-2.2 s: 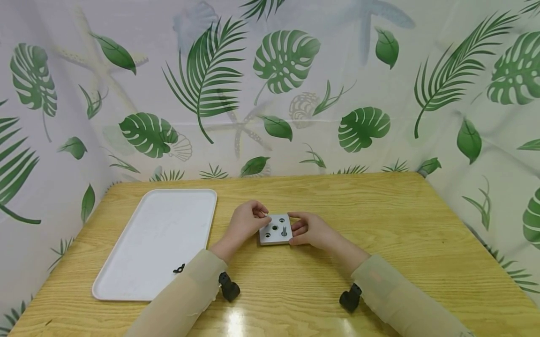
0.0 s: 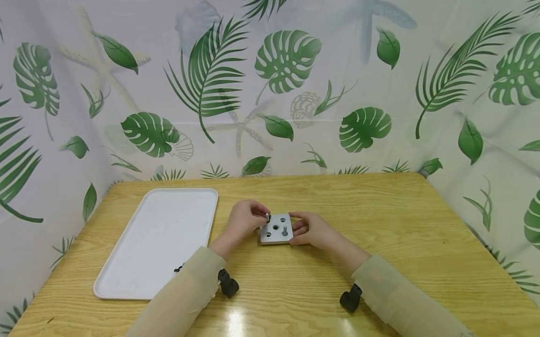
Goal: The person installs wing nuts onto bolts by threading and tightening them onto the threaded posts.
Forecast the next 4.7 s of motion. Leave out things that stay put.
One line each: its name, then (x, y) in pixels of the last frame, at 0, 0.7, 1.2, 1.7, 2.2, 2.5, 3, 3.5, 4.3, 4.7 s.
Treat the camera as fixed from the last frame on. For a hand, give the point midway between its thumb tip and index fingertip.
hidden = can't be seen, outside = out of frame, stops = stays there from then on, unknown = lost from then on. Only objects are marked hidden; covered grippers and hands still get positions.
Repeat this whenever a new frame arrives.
left hand: (276, 213) (275, 212) (276, 209) (259, 208) (236, 212) (223, 214) (202, 227) (194, 246) (197, 258) (196, 256)

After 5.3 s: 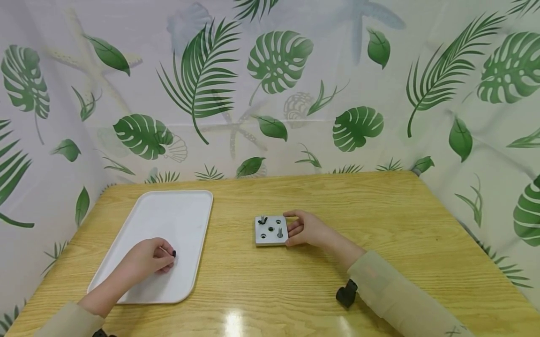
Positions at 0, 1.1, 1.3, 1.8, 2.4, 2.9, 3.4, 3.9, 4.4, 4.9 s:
black wing nut: (173, 254) (210, 237) (217, 234) (238, 225) (260, 217) (278, 221) (281, 225) stops
left hand: (190, 250) (224, 233) (232, 230) (250, 222) (270, 214) (285, 217) (287, 220) stops

